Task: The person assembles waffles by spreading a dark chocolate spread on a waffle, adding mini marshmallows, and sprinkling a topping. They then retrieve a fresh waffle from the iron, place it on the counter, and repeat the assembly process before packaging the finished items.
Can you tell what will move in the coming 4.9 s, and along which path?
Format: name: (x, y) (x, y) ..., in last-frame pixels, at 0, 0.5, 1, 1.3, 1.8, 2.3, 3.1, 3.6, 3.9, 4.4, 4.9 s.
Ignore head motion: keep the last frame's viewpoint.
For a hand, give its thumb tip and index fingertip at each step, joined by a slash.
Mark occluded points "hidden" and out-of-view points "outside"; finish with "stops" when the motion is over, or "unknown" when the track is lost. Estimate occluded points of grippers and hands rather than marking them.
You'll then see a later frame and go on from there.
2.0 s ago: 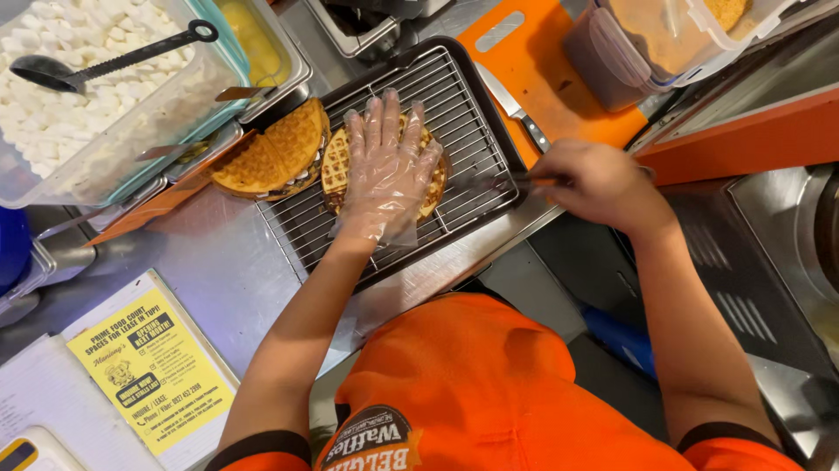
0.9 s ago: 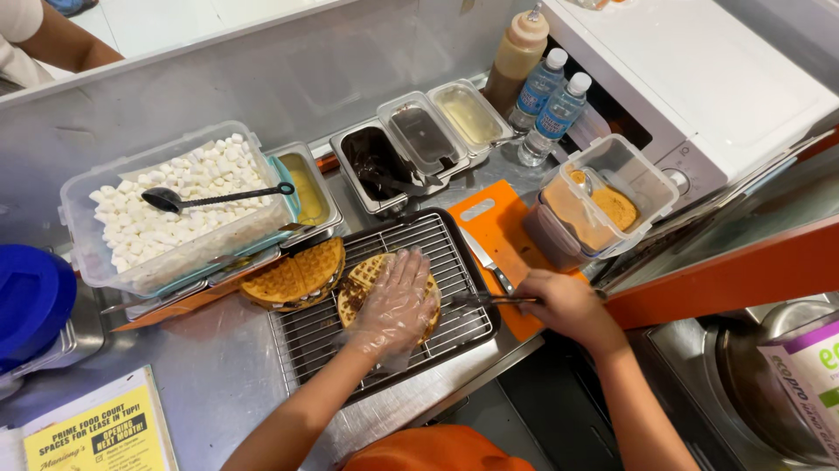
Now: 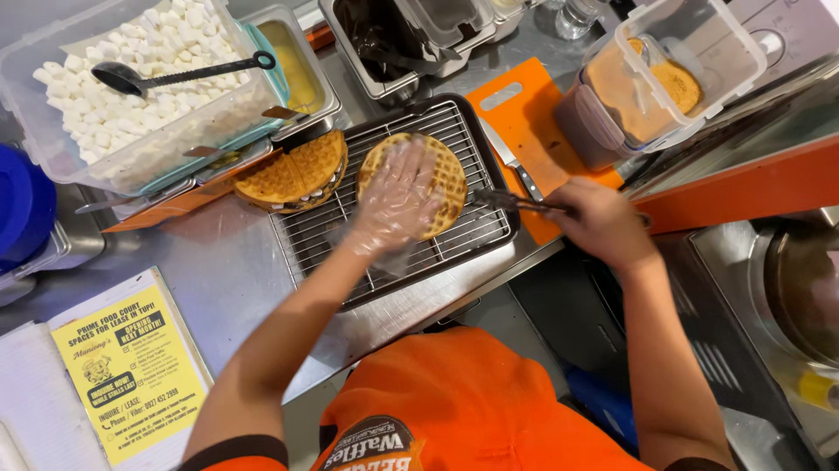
round waffle with chocolate filling: (413, 186) (401, 203) (397, 210) (411, 198) stops
metal tongs: (540, 207) (537, 203) (511, 249) (499, 213) (499, 211) (496, 202) (484, 184) (543, 174) (545, 160) stops
metal spreading spatula: (409, 63) (409, 63) (409, 63) (409, 63) (409, 63) (409, 63) (409, 63) (409, 63) (409, 63) (418, 30) (377, 18)
left hand: (437, 195)/(430, 151) (442, 193)/(438, 152) (427, 186)/(430, 149) (413, 183)/(416, 147) (415, 185)/(417, 147) (405, 177)/(405, 141) (395, 193)/(386, 153) (411, 255)/(361, 189) (427, 238)/(371, 172) (441, 190)/(395, 139) (372, 107)/(371, 105)
right hand: (544, 223)/(543, 210) (537, 217)/(540, 206) (510, 250)/(512, 239) (499, 222)/(505, 213) (514, 214)/(518, 210) (503, 208)/(507, 201) (491, 183)/(496, 179) (544, 186)/(559, 168) (539, 170)/(556, 141) (444, 67)/(437, 61) (403, 26)/(397, 25)

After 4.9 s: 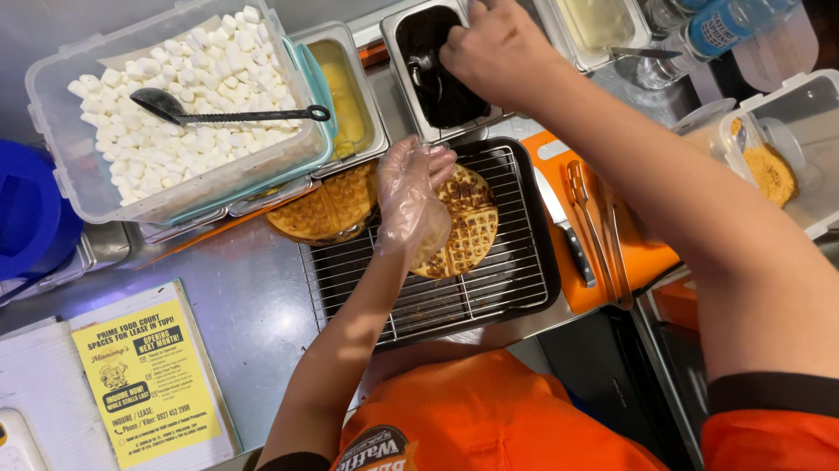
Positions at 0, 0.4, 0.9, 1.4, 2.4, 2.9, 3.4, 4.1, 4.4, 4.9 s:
metal spreading spatula: (448, 60) (483, 90) (506, 92) (531, 80) (533, 252) (497, 287) (516, 244) (518, 278) (579, 237) (471, 97)
left hand: (423, 145)/(421, 135) (426, 141)/(424, 130) (430, 147)/(434, 141) (444, 204)/(434, 165) (438, 209)/(448, 170) (439, 206)/(450, 172) (433, 203)/(449, 171) (438, 197)/(450, 171) (446, 206)/(447, 170) (447, 160)/(437, 139)
right hand: (474, 58)/(468, 55) (504, 75)/(495, 70) (546, 74)/(535, 77) (581, 78)/(572, 75) (559, 275)/(552, 256) (525, 305)/(513, 283) (538, 265)/(528, 244) (541, 294)/(526, 271) (595, 246)/(586, 225) (496, 103)/(498, 103)

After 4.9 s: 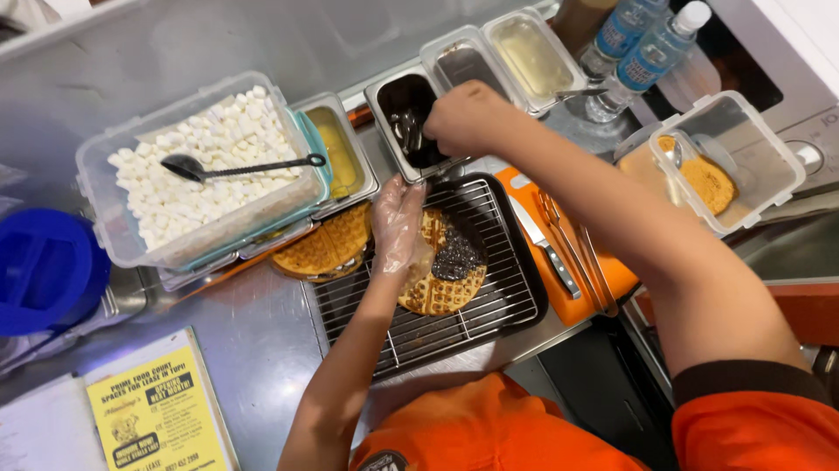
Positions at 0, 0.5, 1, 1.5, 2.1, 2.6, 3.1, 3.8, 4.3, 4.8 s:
metal spreading spatula: (430, 131) (469, 123) (465, 132) (488, 234) (491, 244) (478, 302) (476, 303) (467, 326) (477, 310) (514, 303)
left hand: (420, 187)/(410, 173) (416, 179)/(404, 169) (415, 183)/(403, 167) (409, 234)/(406, 203) (410, 238)/(407, 208) (410, 237)/(407, 208) (412, 234)/(399, 195) (413, 237)/(410, 201) stops
right hand: (454, 137)/(457, 137) (491, 109)/(483, 105) (512, 117)/(502, 121) (526, 250)/(514, 237) (522, 253)/(504, 243) (516, 315)/(495, 301) (512, 324)/(492, 306) (510, 358)/(491, 329) (508, 351)/(496, 321) (534, 321)/(529, 317)

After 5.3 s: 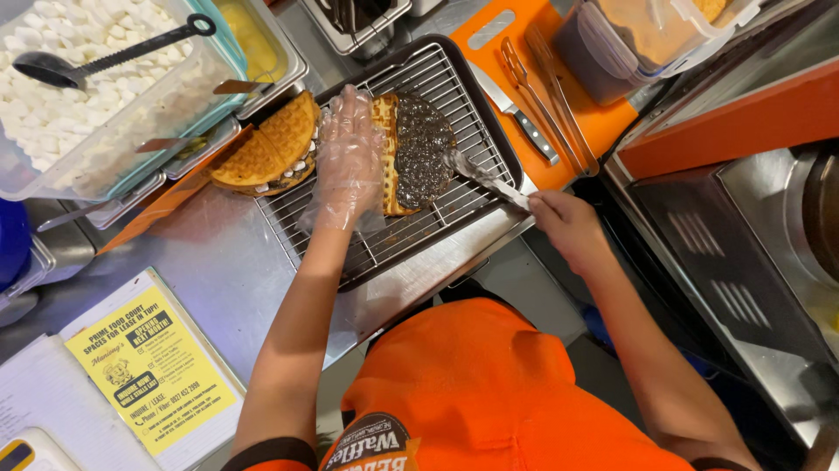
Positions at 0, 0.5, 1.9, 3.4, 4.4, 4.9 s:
round waffle with chocolate filling: (397, 153) (397, 153) (397, 153) (398, 152) (415, 139) (405, 143)
metal spreading spatula: (501, 187) (523, 164) (466, 217) (506, 167) (494, 174) (473, 43)
left hand: (378, 135)/(361, 93) (379, 135)/(366, 97) (373, 141)/(367, 96) (371, 148)/(340, 138) (434, 154)/(428, 113) (436, 154)/(413, 101)
right hand: (534, 200)/(526, 207) (553, 178)/(543, 188) (501, 221)/(505, 228) (539, 173)/(538, 180) (526, 177)/(523, 184) (520, 56)/(523, 58)

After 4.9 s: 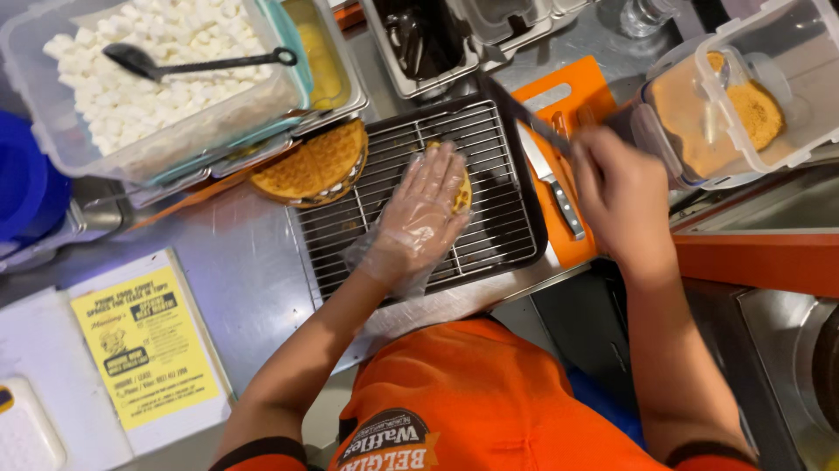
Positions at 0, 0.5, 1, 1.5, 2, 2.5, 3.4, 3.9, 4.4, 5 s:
round waffle with chocolate filling: (443, 187) (441, 170) (438, 179) stops
metal spreading spatula: (535, 123) (487, 81) (443, 43) stops
orange paper waffle sleeve: (216, 184) (216, 184) (216, 184) (216, 184) (216, 184) (216, 184) (216, 184) (216, 184) (224, 166) (236, 265)
orange paper waffle sleeve: (170, 207) (170, 207) (170, 207) (170, 207) (170, 207) (170, 207) (170, 207) (170, 207) (186, 188) (184, 289)
left hand: (472, 209)/(462, 154) (472, 202)/(470, 157) (323, 264)/(390, 229) (388, 395)/(444, 360) (417, 461)/(455, 443) (477, 400)/(493, 363) (487, 322)/(485, 315) (274, 264)/(274, 260) (192, 201)/(185, 199) (227, 293)/(197, 272)
right hand: (577, 147)/(579, 149) (454, 50)/(453, 21) (501, 234)/(486, 197) (476, 346)/(478, 349) (468, 436)/(469, 430) (544, 369)/(551, 345) (473, 291)/(485, 289) (467, 283)/(469, 275) (490, 286)/(496, 270) (598, 217)/(610, 195)

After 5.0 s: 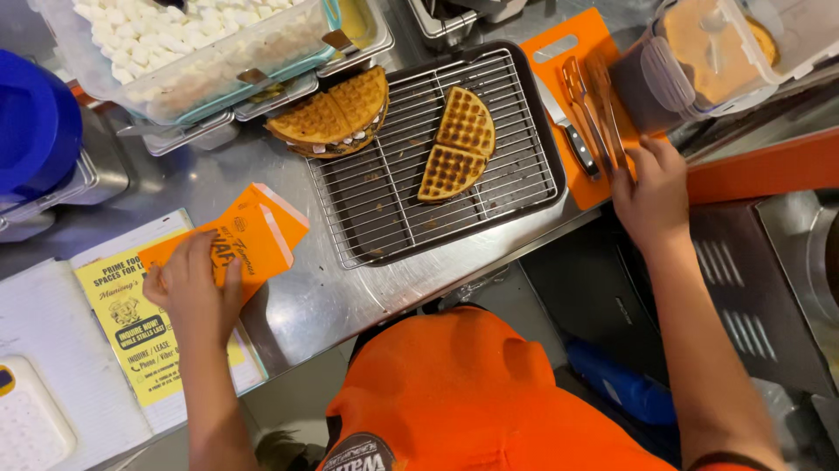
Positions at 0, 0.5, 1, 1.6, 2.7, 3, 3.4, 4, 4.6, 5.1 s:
round waffle with chocolate filling: (460, 148) (460, 148) (460, 148) (458, 142) (431, 129) (435, 124) (425, 161) (414, 191) (412, 199) (403, 227)
metal tongs: (599, 118) (623, 115) (568, 178) (568, 157) (505, 177) (500, 170) (486, 210) (455, 257) (460, 261) (486, 237)
orange paper waffle sleeve: (252, 235) (250, 244) (269, 223) (284, 235) (311, 222) (311, 222) (304, 197) (334, 243) (347, 242) (327, 257)
orange paper waffle sleeve: (197, 262) (226, 275) (231, 266) (223, 290) (221, 262) stops
left hand: (243, 265)/(213, 242) (219, 232)/(213, 218) (237, 211)/(239, 200) (254, 210)/(262, 198) (362, 210)/(321, 201) (369, 219)/(329, 209) (344, 224)/(337, 224) (395, 223)/(386, 223) (379, 227)/(363, 217) (358, 243)/(361, 224)
right hand: (618, 170)/(630, 147) (623, 147)/(632, 135) (572, 186)/(573, 180) (569, 158)/(574, 171) (517, 182)/(515, 197) (507, 181)/(508, 191) (500, 229)/(498, 231) (466, 276)/(466, 271) (474, 276)/(468, 279) (502, 246)/(494, 250)

